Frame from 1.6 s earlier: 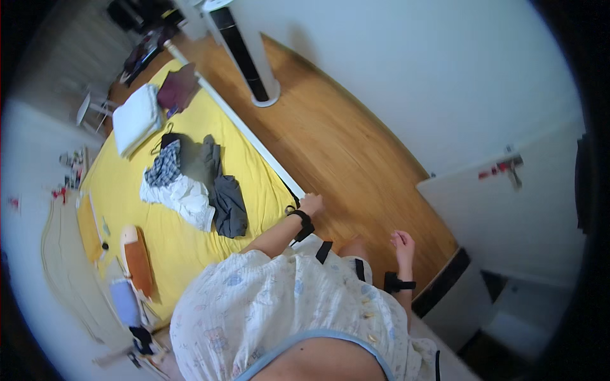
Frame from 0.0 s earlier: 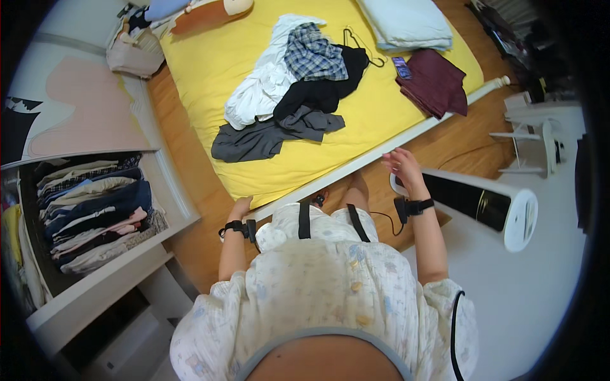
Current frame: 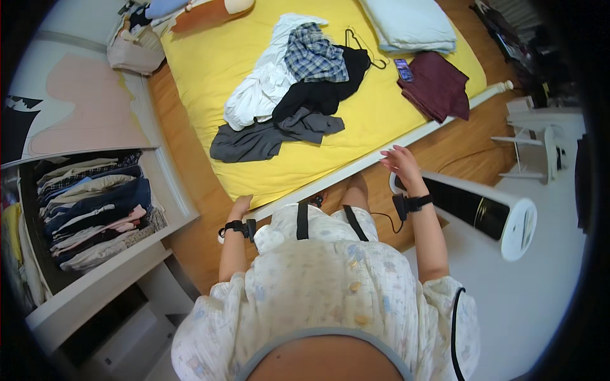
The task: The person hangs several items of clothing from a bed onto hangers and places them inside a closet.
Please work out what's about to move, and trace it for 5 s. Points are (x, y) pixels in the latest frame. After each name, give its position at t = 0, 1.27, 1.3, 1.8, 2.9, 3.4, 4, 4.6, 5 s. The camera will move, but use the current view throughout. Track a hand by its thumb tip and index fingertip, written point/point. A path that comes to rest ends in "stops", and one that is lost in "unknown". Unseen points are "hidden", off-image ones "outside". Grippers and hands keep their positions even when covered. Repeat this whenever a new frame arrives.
black trousers: (322, 92) (339, 94) (338, 100) (349, 75) (327, 83) (326, 83) (346, 82) (338, 130) (341, 128)
folded maroon garment: (436, 86) (436, 86) (436, 86) (436, 86) (438, 95) (446, 79) (441, 83) stops
left hand: (254, 194)/(251, 198) (311, 151)/(315, 146) (311, 157)/(315, 152) (301, 129)/(300, 122) (281, 131)/(286, 131) (282, 131)/(287, 131) (348, 147)/(348, 145) (313, 187)/(313, 184) (309, 136)/(303, 135)
right hand: (394, 150)/(394, 146) (358, 148)/(354, 145) (361, 155)/(356, 153) (364, 100)/(368, 101) (436, 115)/(427, 119) (459, 91)/(455, 91) (400, 105)/(407, 113) (361, 143)/(355, 131) (362, 150)/(353, 142)

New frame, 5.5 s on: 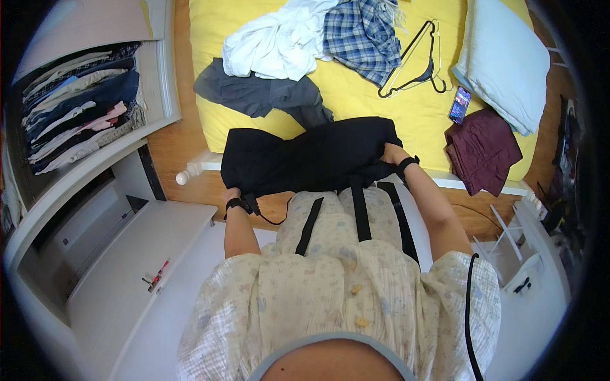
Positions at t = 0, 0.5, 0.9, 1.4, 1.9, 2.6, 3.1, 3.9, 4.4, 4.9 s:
black trousers: (313, 157) (319, 157) (313, 117) (311, 125) (313, 134) (314, 139) (313, 138) (266, 290) (300, 322) (297, 333)
left hand: (234, 185)/(234, 188) (303, 151)/(297, 140) (252, 119)/(257, 101) (286, 162)/(294, 141) (303, 143)/(295, 130) (321, 160)/(309, 149) (325, 184)/(329, 175) (263, 245)/(267, 238) (300, 291)/(313, 289) (296, 329)/(297, 330)
right hand: (378, 160)/(382, 142) (368, 134)/(367, 121) (389, 98)/(385, 90) (379, 148)/(376, 147) (334, 133)/(342, 125) (347, 159)/(350, 144) (345, 175)/(345, 155) (269, 342)/(266, 340) (287, 366)/(284, 360) (295, 339)/(291, 330)

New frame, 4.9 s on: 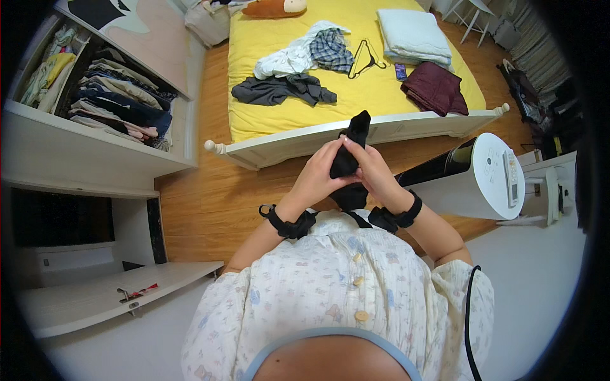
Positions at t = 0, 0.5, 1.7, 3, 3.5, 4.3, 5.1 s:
black trousers: (349, 154) (332, 130) (289, 64) (316, 90) (314, 85) (311, 73) (308, 66)
black plastic hanger: (364, 59) (364, 59) (364, 59) (363, 60) (366, 57) (324, 45) (307, 51)
left hand: (348, 173)/(346, 139) (292, 112)/(295, 133) (252, 48)/(255, 43) (289, 74)/(288, 75) (292, 71)/(290, 72) (291, 68)/(294, 66) (296, 67)/(295, 66)
right hand: (348, 143)/(338, 146) (370, 140)/(372, 135) (331, 58)/(330, 63) (368, 70)/(371, 77) (376, 66)/(377, 67) (345, 52)/(343, 50) (320, 58)/(323, 55)

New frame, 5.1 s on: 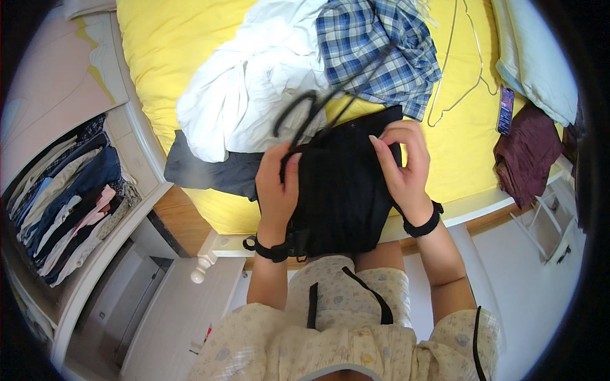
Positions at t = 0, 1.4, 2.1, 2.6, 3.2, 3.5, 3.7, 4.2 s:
black trousers: (338, 190) (338, 210) (322, 360) outside outside outside outside (135, 373)
black plastic hanger: (329, 107) (341, 177) outside outside outside outside outside (116, 374)
left hand: (293, 156)/(291, 147) (291, 184)/(295, 180) (240, 353)/(247, 349) outside outside outside outside (117, 364)/(117, 362)
right hand: (377, 140)/(386, 130) (389, 181)/(387, 159) (369, 365)/(364, 368) outside outside outside outside (134, 380)/(130, 374)

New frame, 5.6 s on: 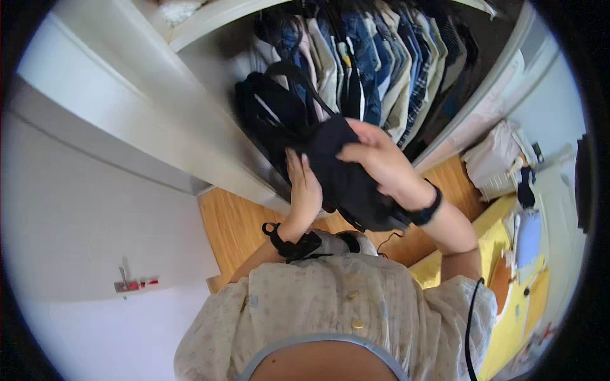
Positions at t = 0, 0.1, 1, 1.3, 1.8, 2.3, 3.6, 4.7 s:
black trousers: (319, 152) (313, 141) (271, 106) (269, 106) (263, 99) (274, 106) (313, 168) (313, 168)
black plastic hanger: (291, 81) (271, 62) hidden hidden hidden hidden hidden hidden
left hand: (313, 165)/(302, 149) (307, 153)/(291, 138) (309, 145)/(288, 142) (306, 154)/(298, 147) (296, 144)/(284, 140) (324, 158)/(300, 162) (321, 373)/(329, 368) outside/(397, 380)
right hand: (343, 156)/(323, 136) (307, 119)/(292, 106) (256, 72)/(255, 60) (281, 81)/(277, 77) (302, 100)/(296, 98) (318, 143)/(315, 142) outside outside

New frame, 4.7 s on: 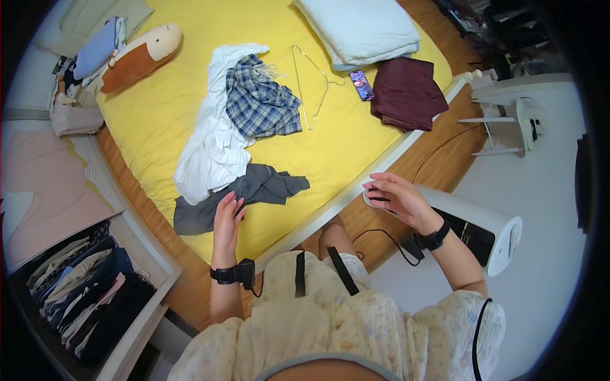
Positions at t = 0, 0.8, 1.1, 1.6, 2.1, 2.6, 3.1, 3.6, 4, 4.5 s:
silver metal hanger: (313, 86) (314, 84) (315, 86) (310, 98) (275, 105) (291, 104) (287, 105) (287, 105) (290, 103) (308, 105)
blue plaid garment: (259, 100) (261, 99) (265, 108) (279, 141) (269, 147) (268, 158) (257, 150) (183, 115) (188, 119) (188, 119)
white garment: (212, 143) (212, 143) (212, 143) (212, 143) (212, 143) (212, 143) (212, 143) (212, 143) (218, 151) (235, 153)
left hand: (233, 202)/(234, 193) (258, 135)/(244, 126) (254, 144)/(254, 137) (292, 164)/(286, 164) (259, 154)/(266, 156) (255, 168)/(241, 169) (233, 157)/(225, 145) (150, 127)/(133, 134) (225, 150)/(203, 151) (255, 208)/(251, 197)
right hand: (381, 182)/(371, 178) (308, 122)/(322, 117) (319, 123)/(330, 115) (316, 139)/(330, 132) (290, 153)/(304, 141) (299, 142)/(314, 135) (293, 143)/(309, 137) (293, 142)/(309, 138) (298, 139)/(311, 136) (291, 154)/(302, 145)

